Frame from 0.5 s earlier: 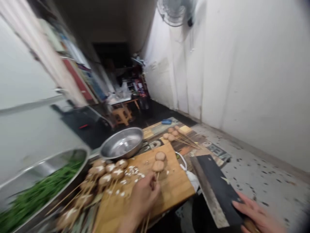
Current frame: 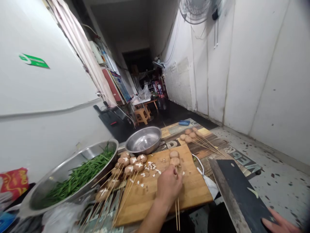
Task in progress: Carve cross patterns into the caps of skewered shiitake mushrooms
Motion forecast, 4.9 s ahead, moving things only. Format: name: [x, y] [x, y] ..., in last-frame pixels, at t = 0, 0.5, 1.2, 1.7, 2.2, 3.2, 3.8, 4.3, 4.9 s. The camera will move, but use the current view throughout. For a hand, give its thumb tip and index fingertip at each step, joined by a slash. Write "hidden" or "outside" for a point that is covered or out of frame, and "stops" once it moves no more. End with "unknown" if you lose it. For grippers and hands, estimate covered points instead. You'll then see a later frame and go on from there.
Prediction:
cleaver with wooden handle: [238, 201] [235, 196] [203, 182] [203, 182] [201, 178] [195, 177] [194, 182] [190, 179] [199, 177]
double-stick skewer with two shiitake mushrooms: [175, 160] [175, 162] [175, 161] [175, 161] [174, 161] [176, 163] [176, 162] [176, 162] [179, 165]
left hand: [175, 175]/[176, 176] [174, 173]/[174, 179] [176, 168]/[177, 165] [177, 168]/[177, 164] [177, 168]/[178, 164] [179, 172]/[181, 172] [175, 178]/[183, 176] [176, 174]/[180, 172] [181, 171]/[179, 175]

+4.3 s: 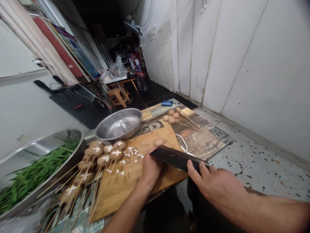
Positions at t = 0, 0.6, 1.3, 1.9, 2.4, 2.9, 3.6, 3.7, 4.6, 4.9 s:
cleaver with wooden handle: [175, 159] [184, 156] [201, 152] [194, 155] [194, 156] [193, 153] [194, 148] [197, 148] [202, 153] [188, 157]
double-stick skewer with two shiitake mushrooms: [160, 144] [164, 146] [168, 146] [163, 146] [162, 146] [162, 145] [165, 145] [165, 145] [161, 148] [161, 151]
left hand: [161, 156]/[165, 153] [166, 153]/[164, 156] [167, 147]/[169, 155] [168, 154]/[165, 151] [166, 152]/[165, 151] [166, 152]/[166, 150] [162, 147]/[166, 148] [161, 147]/[167, 147] [161, 156]/[160, 140] [153, 163]/[155, 152]
right hand: [209, 178]/[189, 164] [222, 178]/[196, 156] [215, 163]/[210, 149] [206, 157]/[200, 148] [205, 155]/[197, 149] [204, 153]/[195, 148] [206, 148]/[197, 146] [209, 148]/[200, 144] [214, 158]/[209, 147] [200, 163]/[200, 149]

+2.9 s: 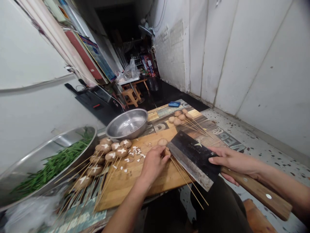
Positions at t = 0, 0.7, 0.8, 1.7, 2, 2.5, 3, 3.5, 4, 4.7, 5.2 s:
cleaver with wooden handle: [195, 159] [196, 153] [199, 154] [205, 159] [190, 163] [187, 159] [185, 158] [182, 156] [170, 167] [173, 173] [169, 163]
left hand: [168, 155]/[168, 152] [164, 149]/[168, 151] [163, 149]/[169, 149] [162, 158]/[162, 142] [155, 164]/[157, 153] [161, 159]/[160, 156] [161, 157]/[160, 152] [161, 156]/[161, 152] [159, 160]/[162, 156] [160, 162]/[165, 159] [161, 160]/[162, 156]
right hand: [205, 161]/[197, 153] [209, 156]/[200, 151] [212, 156]/[204, 150] [218, 167]/[215, 154] [200, 171]/[204, 155] [195, 168]/[199, 152] [195, 166]/[196, 152] [190, 161]/[188, 150] [211, 198]/[186, 176] [205, 200]/[184, 179] [199, 183]/[182, 167]

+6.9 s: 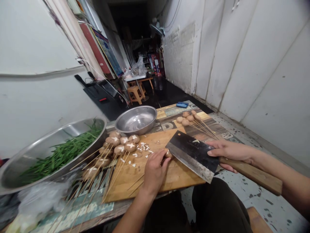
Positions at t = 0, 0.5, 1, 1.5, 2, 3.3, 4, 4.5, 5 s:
cleaver with wooden handle: [194, 155] [193, 158] [190, 156] [208, 151] [223, 168] [206, 174] [199, 161] [192, 172] [191, 173]
double-stick skewer with two shiitake mushrooms: [169, 153] [167, 154] [163, 151] [172, 150] [175, 147] [174, 156] [178, 157] [180, 154] [180, 154]
left hand: [169, 158]/[168, 151] [167, 157]/[168, 148] [163, 149]/[165, 148] [146, 147]/[149, 147] [178, 150]/[174, 144] [176, 163]/[175, 156] [178, 165]/[177, 156] [177, 166]/[178, 159] [177, 166]/[178, 160]
right hand: [206, 156]/[196, 152] [204, 158]/[196, 156] [201, 157]/[191, 149] [221, 159]/[218, 147] [235, 185]/[230, 171] [218, 188]/[215, 170] [235, 199]/[214, 175] [235, 210]/[209, 182] [232, 211]/[208, 185]

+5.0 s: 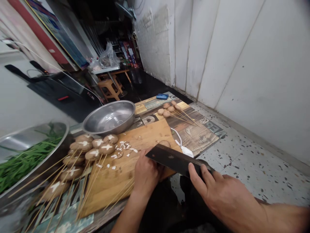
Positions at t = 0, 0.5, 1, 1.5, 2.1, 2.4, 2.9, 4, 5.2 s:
cleaver with wooden handle: [174, 161] [168, 153] [179, 150] [189, 148] [186, 145] [187, 147] [191, 144] [213, 145] [193, 165]
double-stick skewer with two shiitake mushrooms: [163, 145] [163, 145] [160, 148] [161, 148] [160, 149] [160, 147] [164, 146] [182, 154] [157, 148]
left hand: [161, 158]/[161, 152] [163, 155]/[161, 150] [160, 153]/[160, 145] [160, 153]/[161, 145] [160, 153]/[162, 146] [162, 151]/[162, 147] [164, 144]/[164, 149] [179, 158]/[185, 150] [159, 158]/[157, 150]
right hand: [209, 185]/[189, 167] [205, 175]/[185, 158] unknown

